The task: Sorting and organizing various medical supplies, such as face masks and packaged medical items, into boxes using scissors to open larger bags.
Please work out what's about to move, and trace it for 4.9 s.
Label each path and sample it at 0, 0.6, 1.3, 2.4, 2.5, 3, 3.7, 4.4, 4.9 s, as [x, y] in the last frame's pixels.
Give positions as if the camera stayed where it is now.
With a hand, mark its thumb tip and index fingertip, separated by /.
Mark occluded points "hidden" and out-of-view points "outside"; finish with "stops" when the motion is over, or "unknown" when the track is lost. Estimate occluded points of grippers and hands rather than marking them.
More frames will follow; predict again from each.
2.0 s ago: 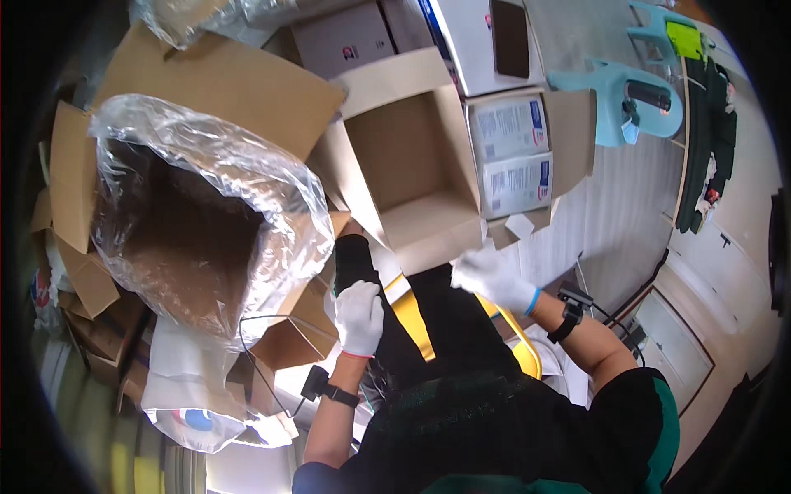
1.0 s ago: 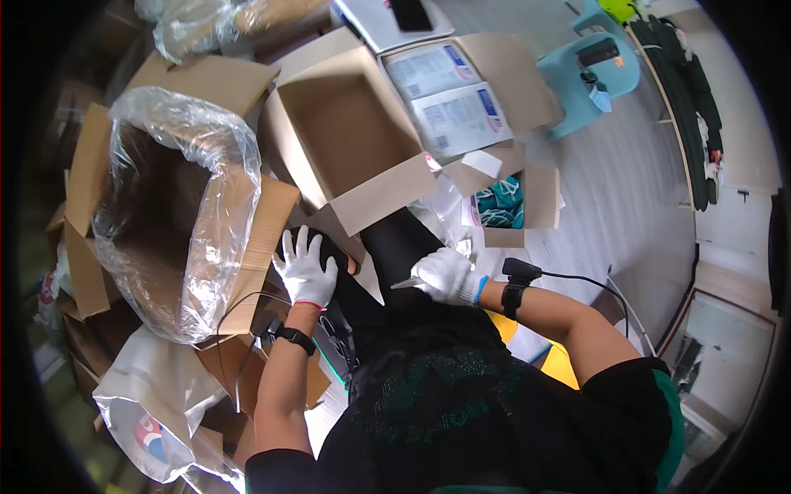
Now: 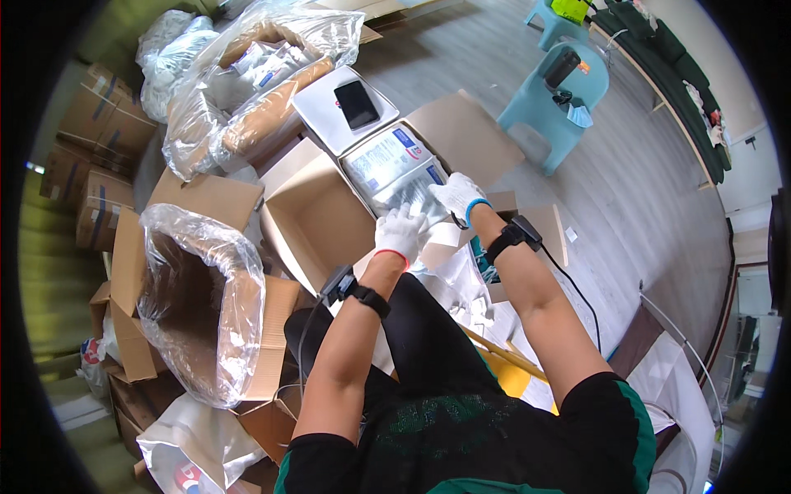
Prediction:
black-handled scissors: [459, 217] [465, 189] [498, 231] [447, 179] [443, 201] [399, 305] [339, 366] hidden hidden
bunch of white mask packets: [414, 193] [424, 194] [423, 239] [364, 298] [353, 296] [312, 331] [315, 364] [336, 383] [358, 381]
left hand: [427, 236]/[421, 217] [427, 242]/[425, 227] [417, 256]/[394, 223] [354, 305]/[354, 290] [342, 302]/[339, 284] [321, 349]/[307, 338] [321, 383]/[319, 384] [332, 390]/[295, 371] [313, 358]/[325, 366]
right hand: [434, 188]/[449, 188] [438, 179]/[443, 177] [467, 236]/[465, 237] [433, 141]/[434, 145] [430, 161]/[432, 166] [374, 285]/[375, 277] [335, 360]/[330, 355] [375, 357]/[374, 353] [389, 364]/[395, 355]

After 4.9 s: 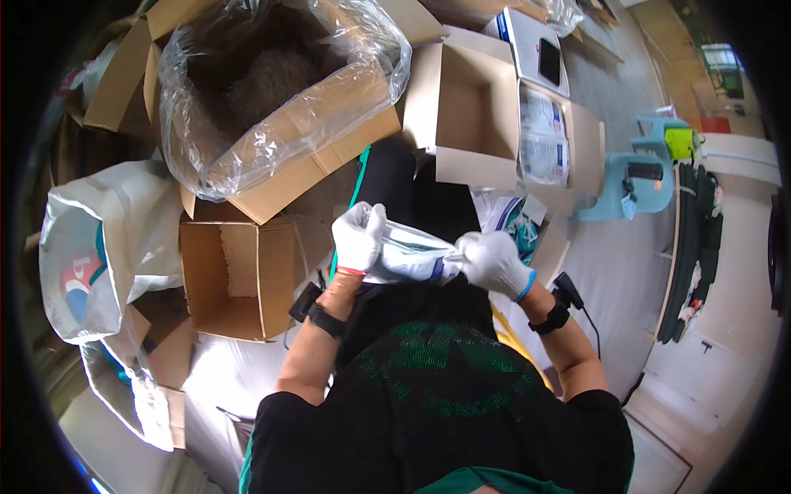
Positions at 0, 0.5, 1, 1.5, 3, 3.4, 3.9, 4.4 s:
black-handled scissors: hidden hidden hidden [471, 271] [480, 230] [489, 239] [478, 276] [467, 272]
bunch of white mask packets: [412, 256] [450, 237] [457, 245] [441, 249] [429, 250] [437, 255] [431, 251] [391, 194]
left hand: [377, 204]/[377, 219] [304, 182]/[317, 187] [333, 185]/[341, 188] [428, 277]/[428, 230] [419, 274]/[404, 263] [423, 282]/[408, 268] [413, 274]/[405, 268] [382, 213]/[381, 211]
right hand: [456, 258]/[462, 253] [517, 237]/[509, 220] [507, 241]/[510, 232] [475, 262]/[469, 245] [450, 255]/[453, 248] [457, 251]/[457, 248] [478, 307]/[463, 280] [465, 288]/[459, 285]

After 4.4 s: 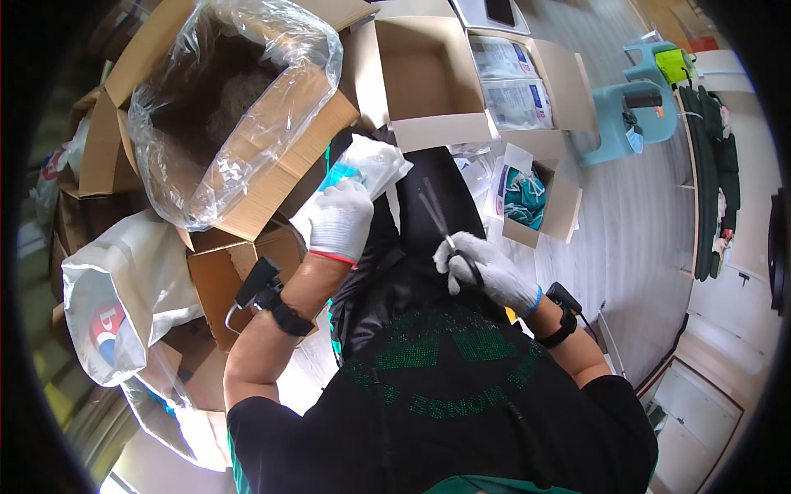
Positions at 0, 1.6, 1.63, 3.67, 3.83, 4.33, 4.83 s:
black-handled scissors: [449, 241] [510, 115] [509, 113] hidden hidden hidden [510, 108]
bunch of white mask packets: [356, 179] [358, 200] [359, 200] [450, 85] [445, 78] [442, 61] [458, 22]
left hand: [352, 200]/[350, 198] [363, 215]/[362, 203] [365, 215]/[365, 202] [422, 58]/[447, 54] [428, 69]/[445, 73] [373, 62]/[393, 80] [344, 137]/[360, 155]
right hand: [448, 258]/[444, 256] [507, 117]/[509, 116] [508, 117]/[506, 116] [501, 117]/[548, 52] [496, 80]/[487, 39] [488, 66]/[484, 61] [524, 29]/[520, 26]

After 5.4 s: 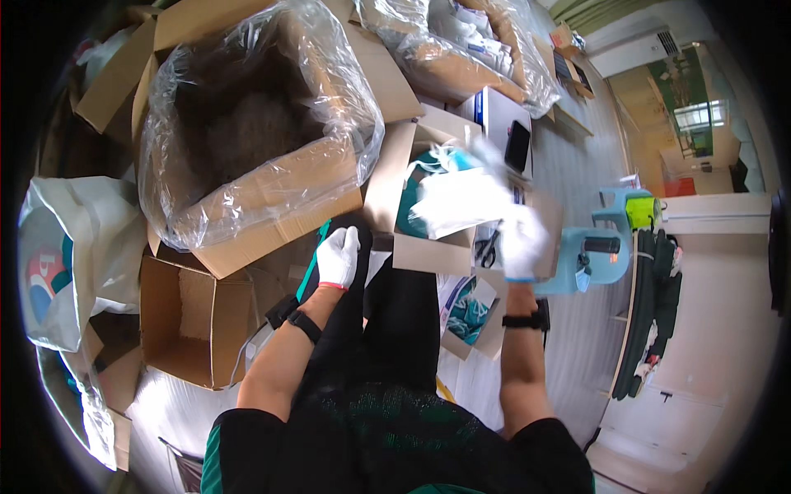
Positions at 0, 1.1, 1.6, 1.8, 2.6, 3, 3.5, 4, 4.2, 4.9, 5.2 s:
bunch of white mask packets: [463, 198] [508, 198] [507, 232] [459, 216] [510, 61] [467, 35] stops
bunch of white mask packets: hidden hidden hidden hidden hidden [496, 194] [479, 195] [470, 190] [510, 206] [539, 183] [524, 196]
left hand: [353, 228]/[354, 249] [358, 228]/[359, 239] [478, 290]/[465, 215] [456, 233]/[434, 207] [359, 247]/[355, 241] [358, 237]/[356, 235] [362, 239]/[359, 236] [355, 239]/[351, 236] [366, 239]/[362, 235] [361, 239]/[359, 235] [427, 241]/[413, 185]
right hand: [514, 217]/[511, 213] [543, 238]/[542, 235] [485, 270]/[488, 260] [464, 274]/[453, 273] [500, 97]/[502, 92] [508, 128]/[507, 133] [499, 216]/[503, 227] [498, 213]/[497, 211] [511, 218]/[511, 216] [554, 212]/[553, 207] [552, 231]/[552, 219]

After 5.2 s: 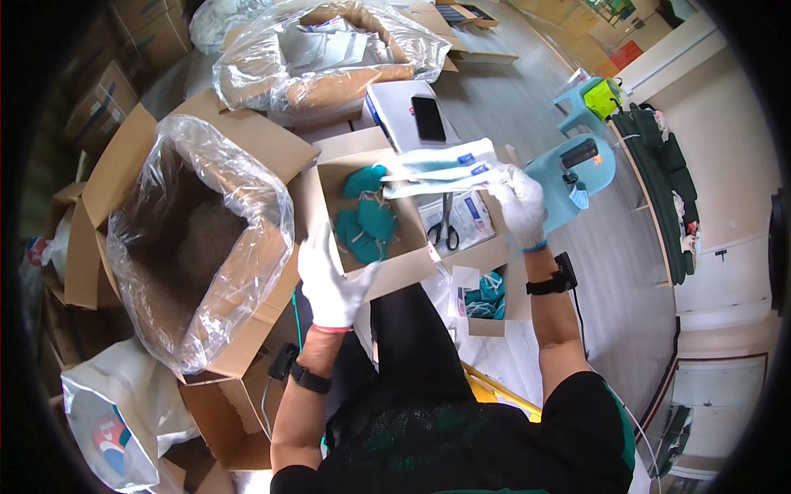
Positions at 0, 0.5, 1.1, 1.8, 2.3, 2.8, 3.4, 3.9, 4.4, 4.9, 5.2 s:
black-handled scissors: [445, 225] [445, 225] [445, 225] [445, 225] [445, 225] [445, 225] [442, 213] [458, 217] [402, 311] [412, 308] [450, 294]
bunch of white mask packets: [442, 169] [385, 300] [409, 331] [408, 335] [400, 341] [391, 363] [386, 323] [348, 298] [344, 280] [361, 269] [312, 278]
left hand: [374, 265]/[330, 226] [396, 313]/[411, 292] [352, 326]/[282, 273] [395, 339]/[358, 304] [379, 340]/[358, 325] [376, 358]/[357, 327] [375, 351]/[369, 350] [330, 320]/[326, 310] [332, 295]/[325, 286] [353, 295]/[346, 284] [300, 294]/[305, 281]
right hand: [499, 183]/[492, 171] [441, 281]/[436, 262] [444, 286]/[441, 285] [443, 304]/[439, 287] [432, 324]/[430, 298] [420, 339]/[415, 333] [442, 231]/[457, 213] [450, 211]/[451, 211] [403, 318]/[397, 319] [416, 322]/[407, 311] [442, 294]/[438, 274]

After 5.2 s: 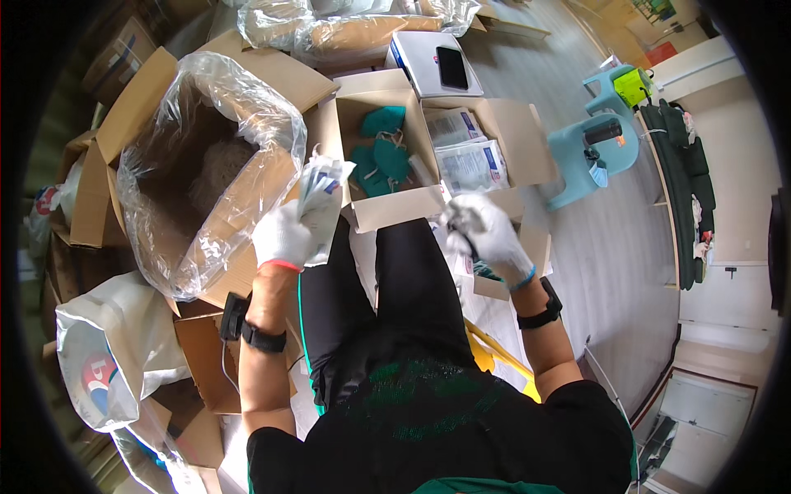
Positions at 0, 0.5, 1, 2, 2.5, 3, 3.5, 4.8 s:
black-handled scissors: [460, 230] [464, 193] [466, 164] stops
bunch of white mask packets: [319, 204] [353, 212] [387, 286] [449, 300] [389, 165] [394, 134] [419, 128] [433, 108]
left hand: [305, 218]/[311, 207] [334, 235]/[338, 222] [389, 254]/[385, 248] [446, 328]/[434, 332] [348, 131]/[366, 133] [328, 139]/[353, 153] [315, 203]/[328, 220] [340, 210]/[336, 214]
right hand: [452, 229]/[450, 210] [452, 180]/[450, 136] [394, 233]/[391, 227] [441, 233]/[438, 236] [448, 191]/[472, 143] [450, 133]/[442, 126] [472, 121]/[469, 122] [459, 119]/[454, 121]

